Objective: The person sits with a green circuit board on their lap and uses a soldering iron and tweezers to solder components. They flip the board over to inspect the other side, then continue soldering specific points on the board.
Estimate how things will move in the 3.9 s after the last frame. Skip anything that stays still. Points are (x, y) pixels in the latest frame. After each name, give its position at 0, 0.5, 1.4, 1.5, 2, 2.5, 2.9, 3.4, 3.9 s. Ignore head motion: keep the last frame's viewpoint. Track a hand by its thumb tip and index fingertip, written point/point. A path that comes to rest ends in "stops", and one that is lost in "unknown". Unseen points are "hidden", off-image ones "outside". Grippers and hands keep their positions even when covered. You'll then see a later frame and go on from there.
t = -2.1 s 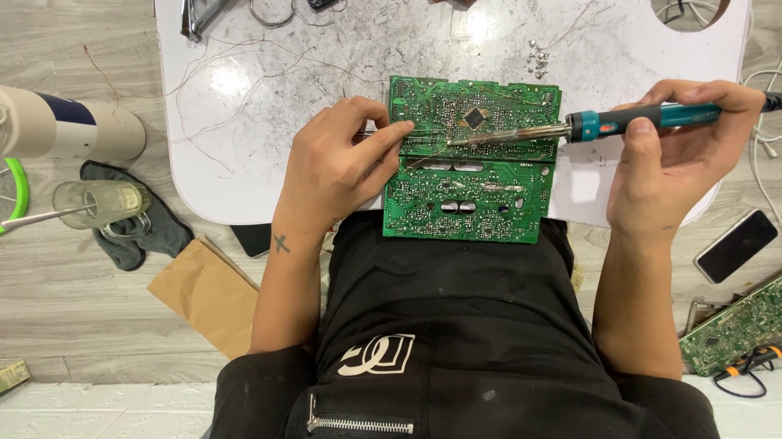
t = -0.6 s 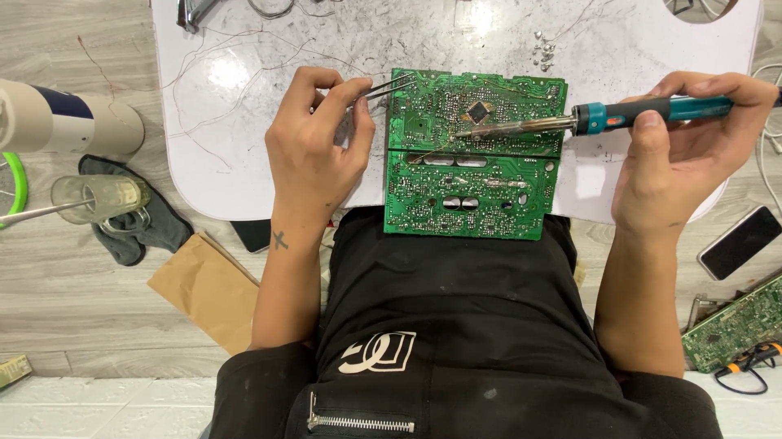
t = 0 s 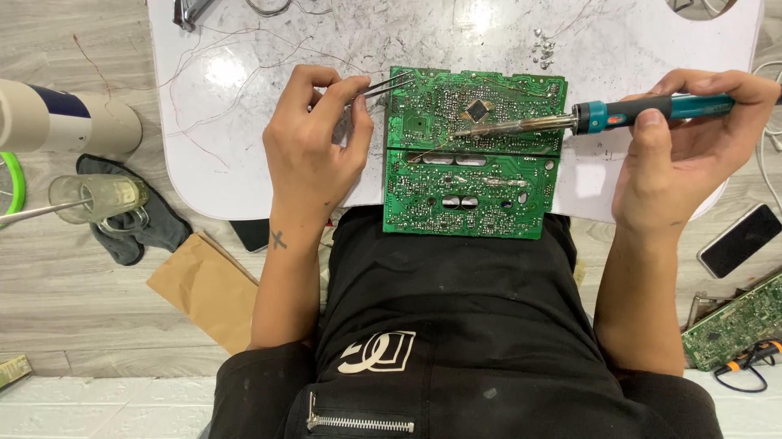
teal soldering iron: (605, 116) (604, 116) (605, 117) (607, 116) (608, 115) (612, 116) (616, 116) stops
metal tweezers: (370, 90) (369, 89) (362, 88) (361, 88) (351, 88) (330, 103) (330, 109) stops
short thin copper wire: (433, 149) (433, 149) (433, 149) (433, 149) (433, 149) (433, 149) (454, 153) (452, 146) hidden
left hand: (354, 95)/(366, 84) (354, 96)/(366, 84) (352, 93)/(359, 78) (351, 94)/(358, 79) (341, 94)/(352, 81) (331, 110)/(332, 96) (436, 163)/(434, 136) (428, 177)/(441, 164) (371, 137)/(371, 116)
right hand: (652, 109)/(702, 97) (655, 109)/(700, 95) (650, 110)/(697, 95) (653, 109)/(704, 97) (656, 106)/(705, 94) (659, 105)/(706, 94) (665, 104)/(710, 97) (666, 107)/(714, 96) (670, 104)/(718, 96)

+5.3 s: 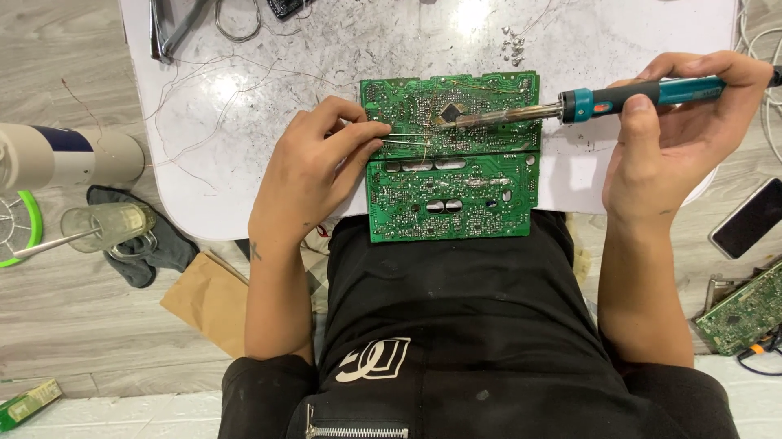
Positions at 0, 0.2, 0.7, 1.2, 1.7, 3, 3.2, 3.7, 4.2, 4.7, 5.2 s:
teal soldering iron: (594, 104) (593, 103) (592, 103) (583, 111) (575, 114) (576, 114) (575, 114) (575, 112) (574, 113) (572, 113) (569, 120)
short thin copper wire: (426, 141) (426, 141) (426, 141) hidden hidden (428, 125) (427, 126) (427, 125) (426, 125) (424, 125) hidden
left hand: (381, 139)/(385, 126) (379, 142)/(386, 128) (378, 144)/(385, 130) (378, 148)/(388, 136) (377, 149)/(387, 137) (378, 151)/(385, 141) stops
right hand: (639, 93)/(691, 76) (639, 93)/(690, 77) (636, 95)/(689, 77) (628, 98)/(674, 83) (619, 99)/(666, 79) (615, 101)/(663, 81) (615, 102)/(663, 81) (617, 101)/(666, 84) (615, 104)/(663, 83) (613, 101)/(663, 81) (612, 108)/(665, 91)

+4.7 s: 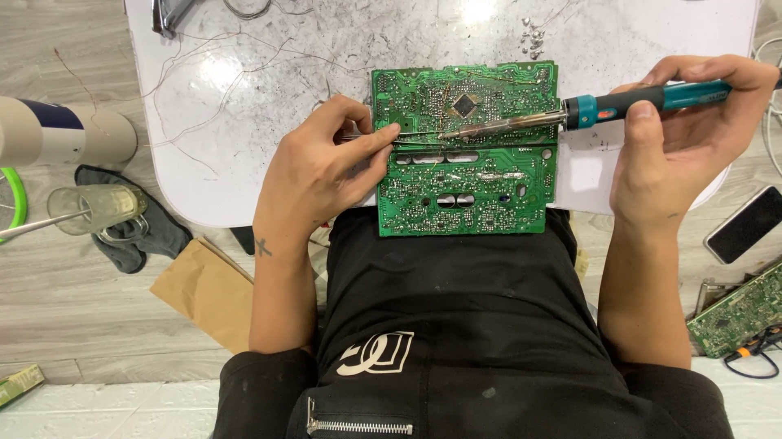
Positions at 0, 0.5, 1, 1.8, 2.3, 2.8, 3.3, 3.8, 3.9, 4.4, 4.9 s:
teal soldering iron: (598, 110) (595, 116) (593, 115) (599, 112) (605, 113) (619, 112) (687, 110) (649, 112) (646, 117) (614, 122) (604, 117)
right hand: (643, 99)/(695, 80) (643, 106)/(698, 91) (643, 109)/(700, 89) (646, 106)/(708, 81) (651, 104)/(717, 82) (660, 98)/(776, 71) (762, 100)/outside (703, 95)/(688, 95) (697, 102)/(678, 98) (658, 114)/(661, 99) (646, 105)/(653, 89)

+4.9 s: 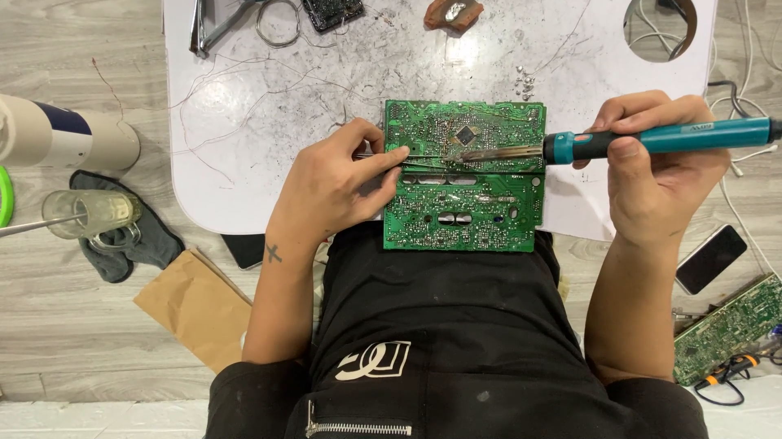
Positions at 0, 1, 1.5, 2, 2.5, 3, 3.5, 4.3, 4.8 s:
right hand: (620, 138)/(625, 126) (615, 137)/(643, 109) (618, 139)/(646, 111) (617, 145)/(641, 119) (625, 144)/(650, 121) (625, 140)/(650, 117) (624, 138)/(648, 116) (621, 145)/(643, 130) (618, 141)/(636, 134)

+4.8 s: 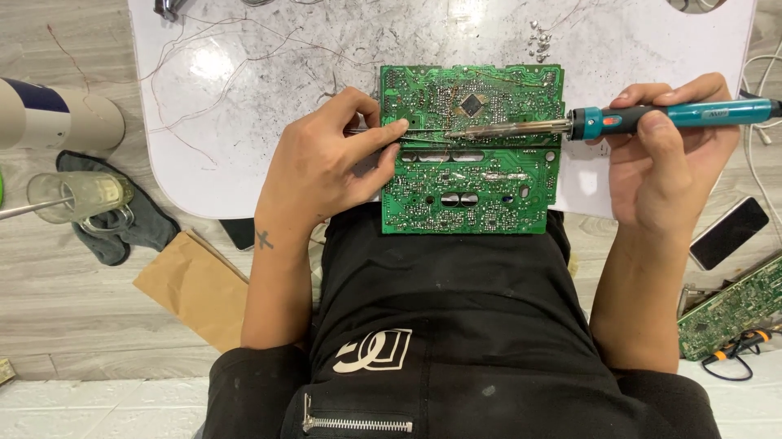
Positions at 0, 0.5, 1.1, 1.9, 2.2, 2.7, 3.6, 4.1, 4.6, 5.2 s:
right hand: (648, 111)/(669, 102) (656, 129)/(688, 117) (660, 126)/(689, 114) (648, 111)/(668, 110) (663, 111)/(682, 105) (655, 113)/(675, 107) (663, 113)/(686, 110) stops

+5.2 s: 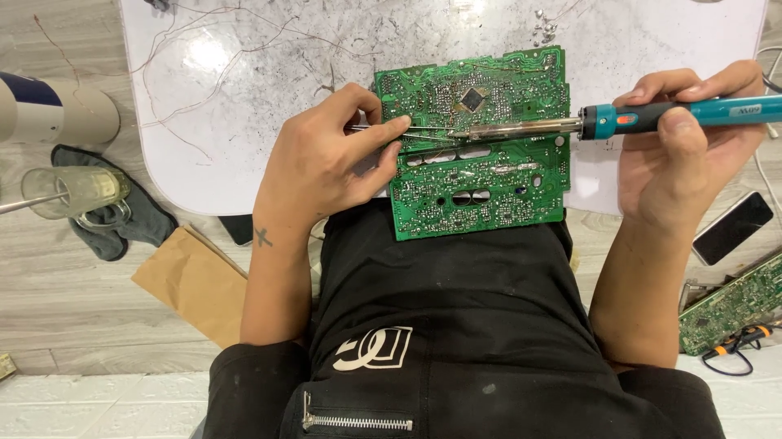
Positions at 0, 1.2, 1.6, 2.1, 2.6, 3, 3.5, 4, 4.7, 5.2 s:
teal soldering iron: (620, 121) (625, 122) (622, 123) (623, 121) (621, 122) (624, 122) (619, 120) (623, 120) (633, 113) (641, 12)
right hand: (669, 106)/(693, 99) (679, 110)/(704, 107) (672, 110)/(700, 106) (676, 109)/(700, 106) (671, 108)/(698, 104) (678, 107)/(702, 105) (672, 106)/(700, 102) (674, 106)/(701, 97) (684, 98)/(708, 87) outside

